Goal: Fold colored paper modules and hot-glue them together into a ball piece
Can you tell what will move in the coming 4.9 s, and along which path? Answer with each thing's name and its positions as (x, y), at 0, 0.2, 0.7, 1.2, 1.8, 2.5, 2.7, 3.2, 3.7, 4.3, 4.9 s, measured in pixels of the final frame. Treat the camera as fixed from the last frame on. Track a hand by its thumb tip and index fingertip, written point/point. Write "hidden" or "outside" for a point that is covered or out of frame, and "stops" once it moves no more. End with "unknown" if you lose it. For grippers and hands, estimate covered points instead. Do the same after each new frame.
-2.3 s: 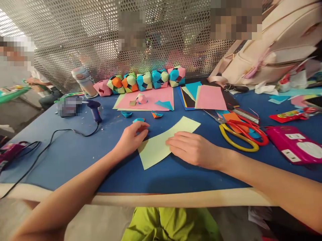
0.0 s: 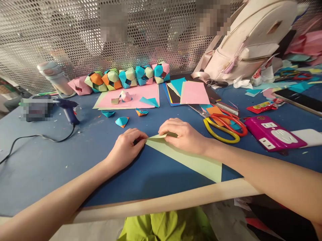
light green paper sheet: (187, 157) (187, 158) (186, 158) (194, 158) (203, 155) (204, 157) stops
left hand: (145, 139)/(148, 141) (145, 139)/(148, 142) (145, 139)/(148, 141) (153, 132)/(153, 134) (157, 130)/(160, 133) (156, 132)/(160, 133) (157, 131)/(160, 134) (157, 130)/(160, 133) (157, 130)/(161, 134) (160, 131)/(161, 135) (161, 132)/(160, 134)
right hand: (164, 134)/(161, 139) (167, 136)/(163, 142) (170, 142)/(166, 148) (172, 142)/(166, 144) (182, 134)/(173, 138) (184, 135)/(175, 140) (184, 135)/(174, 141) (183, 139)/(175, 144) (182, 141)/(176, 144) stops

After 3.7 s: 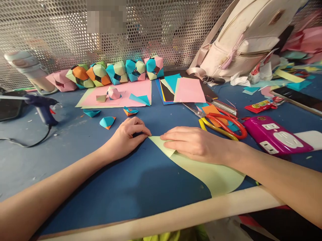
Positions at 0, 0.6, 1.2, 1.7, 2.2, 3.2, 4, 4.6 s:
left hand: (147, 133)/(151, 137) (150, 134)/(152, 137) (151, 134)/(151, 137) (151, 134)/(150, 136) (151, 134)/(151, 136) (176, 182)/(173, 165) (175, 178)/(172, 163) (174, 177)/(172, 164)
right hand: (174, 146)/(168, 149) (175, 146)/(168, 150) (175, 144)/(170, 151) (174, 146)/(176, 152) (175, 145)/(177, 151) (185, 147)/(180, 154) (186, 146)/(187, 154) (185, 148)/(182, 155)

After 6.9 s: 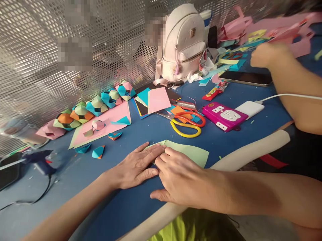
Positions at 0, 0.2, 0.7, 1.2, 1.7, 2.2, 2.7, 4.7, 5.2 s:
light green paper sheet: (182, 152) (183, 153) (181, 151) (174, 151) (173, 151) (172, 156) (168, 151) (130, 138) (128, 131)
scissors with yellow and red handles: (183, 121) (183, 121) (183, 121) (183, 121) (183, 121) (183, 121) (183, 121) hidden (178, 156)
left hand: (158, 173)/(168, 147) (160, 173)/(169, 145) (159, 174)/(169, 139) (131, 178)/(138, 148) (144, 153)/(146, 144) (142, 149)/(140, 153) (134, 148)/(136, 157) (125, 145)/(119, 136) (122, 145)/(115, 133)
right hand: (150, 194)/(158, 173) (152, 192)/(158, 170) (153, 186)/(162, 172) (154, 190)/(165, 174) (155, 189)/(163, 172) (140, 147)/(147, 148) (148, 135)/(155, 138) unknown

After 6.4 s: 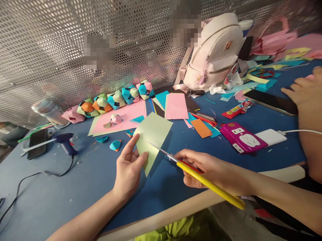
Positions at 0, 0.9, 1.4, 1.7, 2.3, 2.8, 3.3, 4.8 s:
light green paper sheet: (152, 136) (152, 136) (152, 137) (151, 139) (153, 140) (157, 138) (155, 143) (165, 149)
scissors with yellow and red handles: (191, 171) (192, 172) (191, 172) (191, 171) (186, 169) (184, 168) (182, 166) (194, 140)
left hand: (149, 152)/(138, 135) (149, 152)/(139, 136) (149, 152)/(140, 135) (149, 153)/(140, 134) (151, 154)/(141, 134) (153, 155)/(140, 132) (154, 155)/(141, 132) (143, 148)/(139, 133)
right hand: (181, 174)/(174, 168) (184, 176)/(177, 170) (183, 174)/(176, 169) (179, 175)/(177, 168) (178, 176)/(173, 166) (177, 177)/(171, 165) (174, 178)/(168, 164) (194, 139)/(191, 134)

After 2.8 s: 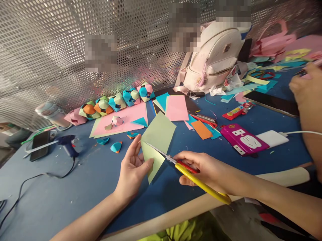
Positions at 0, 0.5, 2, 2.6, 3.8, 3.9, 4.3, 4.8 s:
light green paper sheet: (157, 140) (156, 145) (166, 150) (166, 151) (166, 149) (167, 148) (167, 157) (168, 156)
scissors with yellow and red handles: (184, 169) (182, 167) (194, 141) (198, 141) stops
left hand: (153, 157)/(141, 134) (155, 157)/(142, 133) (143, 150)/(140, 135) (159, 164)/(162, 161) (150, 147)/(148, 144) (150, 148)/(148, 144) (150, 150)/(151, 146) (150, 151)/(149, 143)
right hand: (177, 179)/(171, 167) (174, 180)/(169, 165) (194, 140)/(192, 136) (161, 140)/(153, 133) (167, 138)/(168, 136) (168, 137)/(166, 133) (160, 146)/(157, 141) (164, 144)/(163, 143)

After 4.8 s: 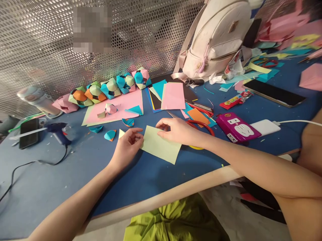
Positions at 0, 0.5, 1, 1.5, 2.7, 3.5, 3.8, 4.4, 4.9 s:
light green paper sheet: (162, 144) (163, 144) (160, 149) (158, 150) (157, 151) (157, 150) (157, 150) (156, 151) (158, 144)
left hand: (144, 139)/(143, 131) (144, 138)/(144, 132) (141, 138)/(143, 132) (141, 137)/(142, 132) (142, 138)/(143, 133) (142, 138)/(144, 133) (142, 138)/(144, 133) (141, 138)/(144, 133) (165, 164)/(169, 147)
right hand: (158, 132)/(157, 131) (159, 129)/(161, 130) (158, 144)/(157, 148) (156, 148)/(156, 152) (158, 147)/(159, 152) (157, 148)/(161, 152) (158, 148)/(161, 152) (161, 152)/(164, 157) (161, 176)/(162, 166)

